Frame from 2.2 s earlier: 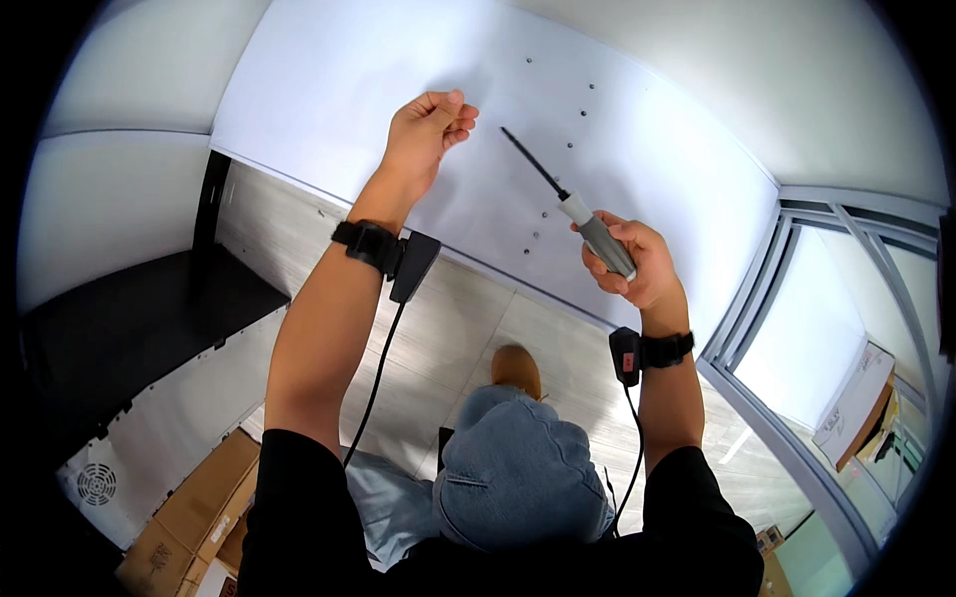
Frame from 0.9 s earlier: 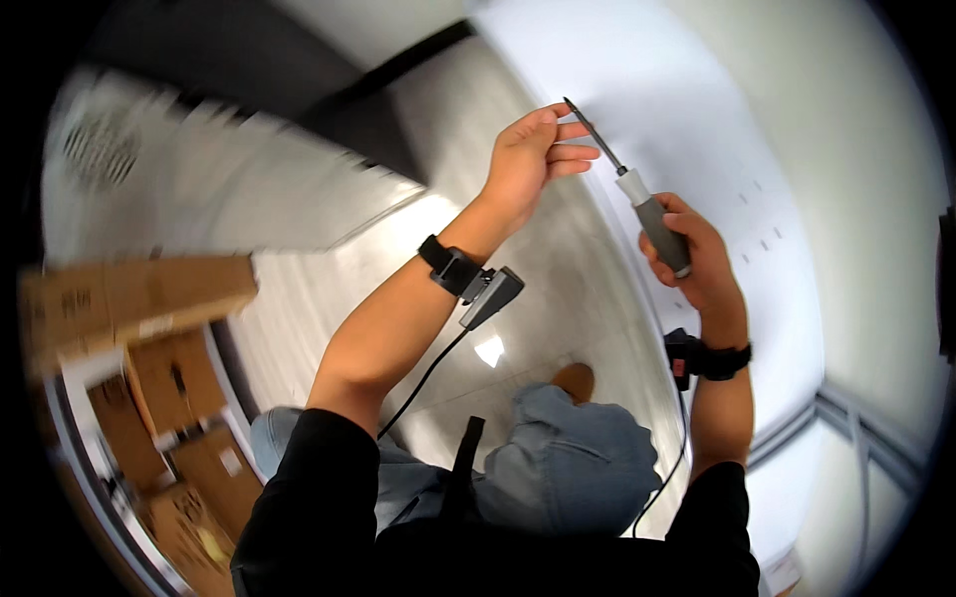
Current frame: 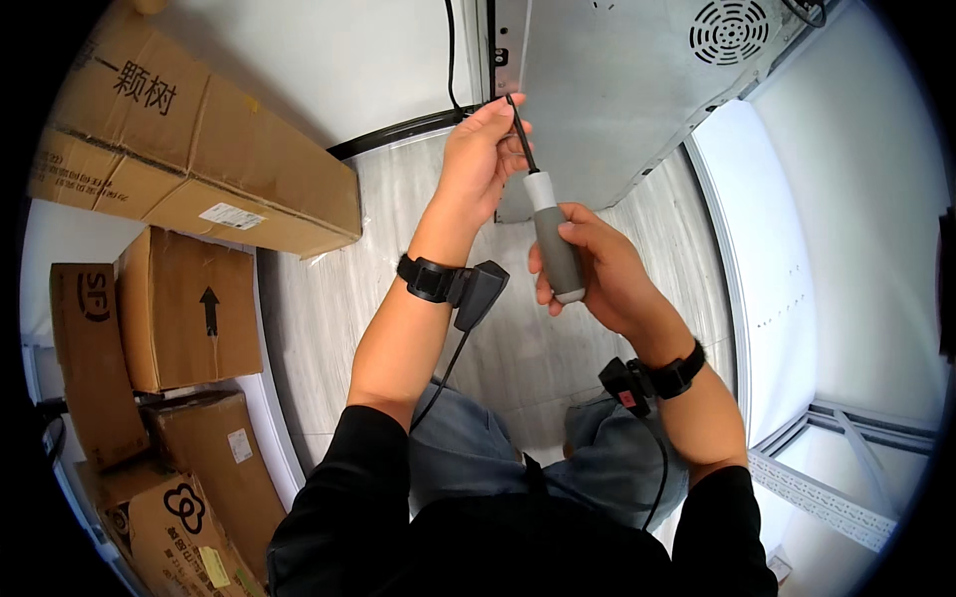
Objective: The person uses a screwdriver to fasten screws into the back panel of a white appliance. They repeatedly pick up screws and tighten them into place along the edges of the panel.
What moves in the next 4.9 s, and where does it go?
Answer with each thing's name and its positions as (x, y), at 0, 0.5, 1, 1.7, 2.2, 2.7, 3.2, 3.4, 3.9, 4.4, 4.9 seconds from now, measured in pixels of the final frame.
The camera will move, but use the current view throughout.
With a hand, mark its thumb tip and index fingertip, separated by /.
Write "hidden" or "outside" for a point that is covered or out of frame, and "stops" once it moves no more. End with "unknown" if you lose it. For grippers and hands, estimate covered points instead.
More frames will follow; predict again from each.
left hand: (502, 108)/(524, 100) (502, 99)/(526, 92) (502, 94)/(524, 87) (514, 94)/(534, 92) (530, 107)/(537, 98) (537, 118)/(536, 98) (546, 126)/(536, 106) stops
right hand: (566, 224)/(540, 221) (559, 221)/(527, 219) (567, 223)/(524, 220) (580, 223)/(539, 223) (543, 239)/(538, 216) (520, 260)/(510, 237) (507, 274)/(511, 243) (520, 278)/(513, 240) (523, 290)/(515, 255) (545, 292)/(519, 242) (529, 287)/(523, 236)

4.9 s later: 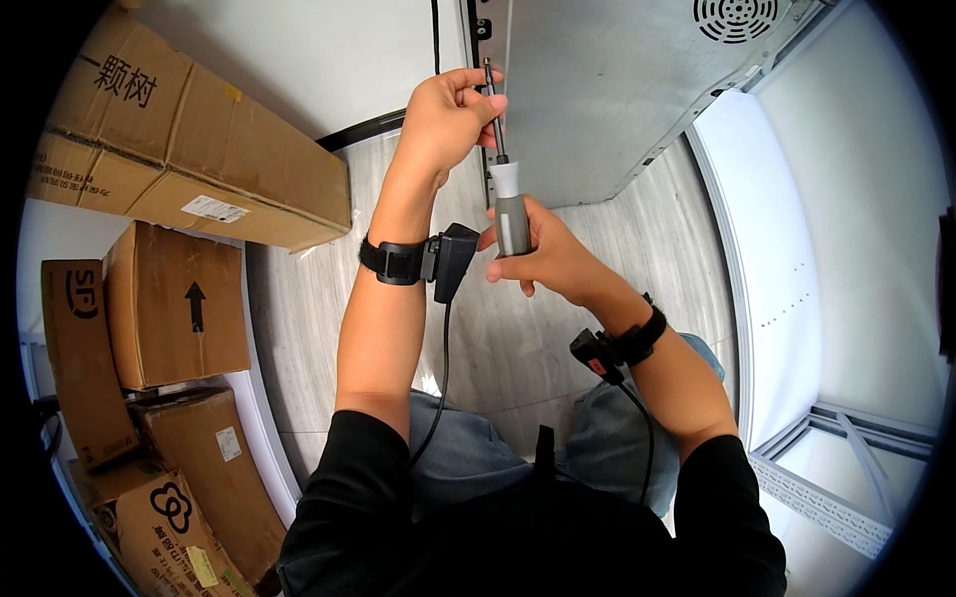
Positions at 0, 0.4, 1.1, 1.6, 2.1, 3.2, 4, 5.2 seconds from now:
gray-handled screwdriver: (505, 181) (503, 180) (507, 190) (593, 182) (772, 238) (772, 309) (680, 158) (447, 200)
small metal screw: (487, 60) (488, 60) (483, 70) (518, 78) (697, 145) (757, 247) hidden hidden
left hand: (504, 97)/(501, 82) (503, 91)/(503, 83) (498, 96)/(500, 86) (519, 64)/(539, 68) (736, 155)/(739, 157) (757, 246)/(760, 243) (600, 88)/(616, 92) (423, 118)/(445, 113)
right hand: (491, 265)/(491, 217) (496, 260)/(499, 222) (504, 260)/(500, 227) (605, 237)/(592, 223) (788, 259)/(770, 256) (778, 320)/(767, 317) (707, 170)/(692, 178) (452, 222)/(441, 228)

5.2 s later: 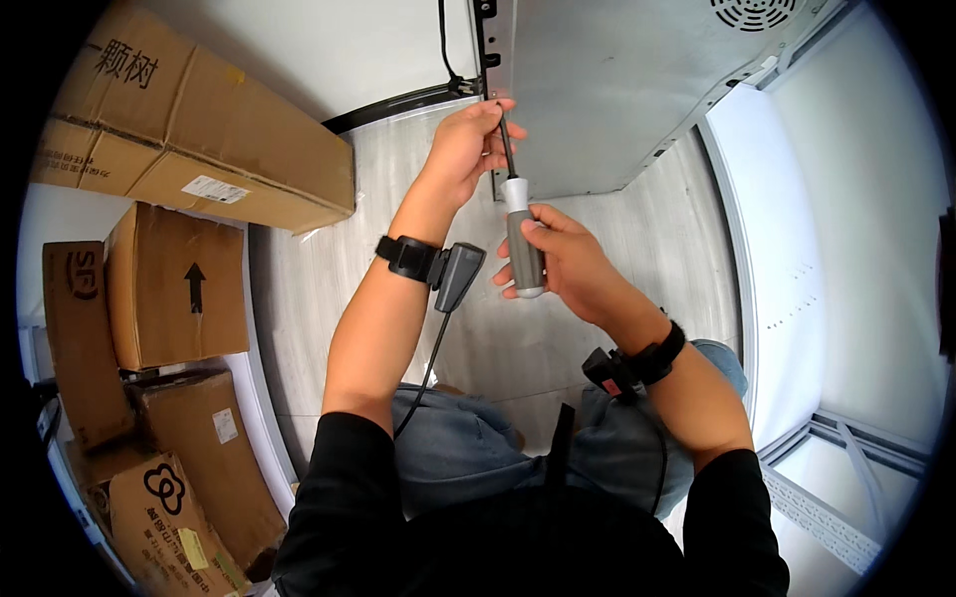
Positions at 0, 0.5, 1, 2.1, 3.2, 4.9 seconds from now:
gray-handled screwdriver: (515, 196) (514, 188) (511, 194) (508, 195) (511, 194) (679, 198)
small metal screw: hidden hidden (506, 89) (506, 91) (511, 85) (654, 125)
left hand: (492, 110)/(512, 108) (488, 103)/(509, 104) (504, 102)/(512, 109) (515, 117)/(509, 114) (513, 113)/(512, 107) (607, 113)/(622, 119)
right hand: (528, 218)/(510, 223) (533, 211)/(508, 216) (510, 221)/(508, 220) (492, 260)/(497, 238) (506, 259)/(503, 227) (707, 249)/(689, 230)

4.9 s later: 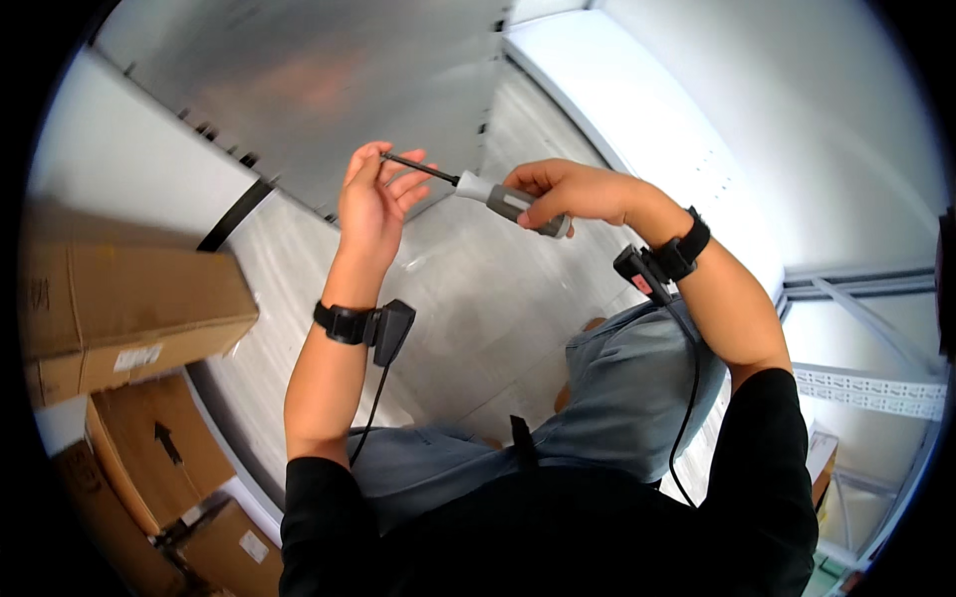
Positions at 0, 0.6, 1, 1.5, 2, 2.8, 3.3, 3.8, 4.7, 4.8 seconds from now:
gray-handled screwdriver: (475, 187) (636, 179) (676, 209) (682, 210) (668, 184) (375, 235) (358, 285) stops
small metal screw: (381, 154) (603, 129) (634, 143) (660, 156) stops
left hand: (374, 148)/(393, 144) (574, 138)/(577, 142) (632, 155)/(629, 156) (641, 168)/(643, 162) (617, 143)/(617, 144) (309, 203)/(334, 193) (313, 196)/(339, 192) (309, 192)/(333, 195) (332, 207)/(327, 209) (332, 208)/(328, 209)
right hand: (523, 221)/(506, 209) (657, 188)/(646, 199) (691, 218)/(677, 223) (695, 220)/(680, 222) (683, 194)/(672, 197) (403, 251)/(421, 263) (370, 309)/(365, 316) (361, 308)/(348, 317) (340, 334)/(363, 331) (343, 332)/(367, 328)

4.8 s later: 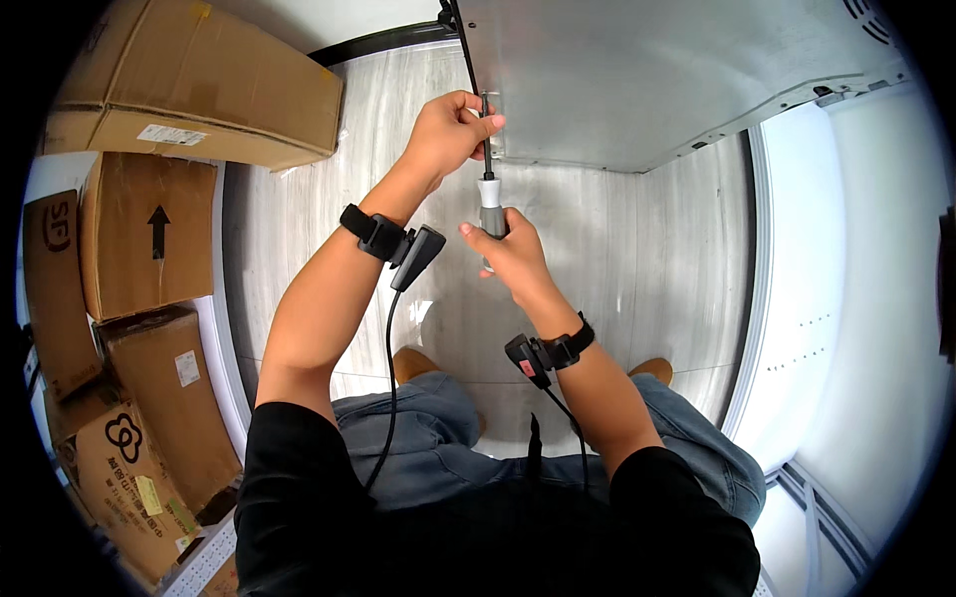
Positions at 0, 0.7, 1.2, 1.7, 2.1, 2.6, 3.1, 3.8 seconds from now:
gray-handled screwdriver: (490, 194) (493, 197) (502, 198) (526, 202) (538, 203) (548, 205) (566, 225) (640, 240)
small metal screw: (485, 94) (496, 92) (510, 93) (528, 99) (539, 101) (559, 110) (570, 134) (655, 124)
left hand: (502, 119)/(493, 117) (514, 118)/(506, 114) (516, 119)/(518, 112) (536, 123)/(535, 118) (553, 125)/(549, 123) (562, 118)/(565, 125) (587, 133)/(593, 142) (652, 114)/(657, 120)
right hand: (464, 226)/(482, 231) (468, 255)/(481, 234) (493, 261)/(488, 225) (511, 258)/(505, 224) (513, 262)/(518, 233) (535, 264)/(530, 228) (544, 280)/(543, 247) (624, 279)/(627, 249)

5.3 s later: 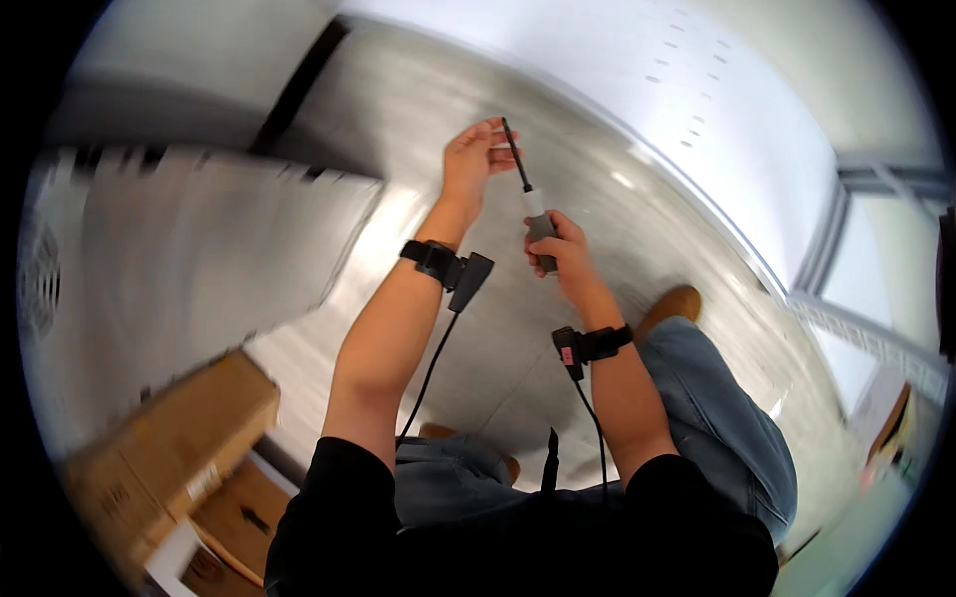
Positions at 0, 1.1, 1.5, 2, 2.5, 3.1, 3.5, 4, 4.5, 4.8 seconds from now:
gray-handled screwdriver: (533, 203) (372, 319) (378, 311) (384, 307) (397, 297) (389, 308) stops
left hand: (488, 125)/(504, 124) (313, 268)/(328, 257) (319, 262)/(333, 251) (325, 259)/(336, 250) (350, 246)/(349, 249) (343, 254)/(346, 249) (351, 251)/(347, 252) (343, 255)/(345, 252) stops
right hand: (534, 245)/(528, 226) (390, 333)/(388, 333) (397, 323)/(388, 328) (409, 311)/(390, 332) (405, 323)/(415, 317) (414, 334)/(410, 332) (406, 356)/(413, 333) (419, 353)/(405, 336) (413, 358)/(406, 336) (419, 348)/(404, 330)

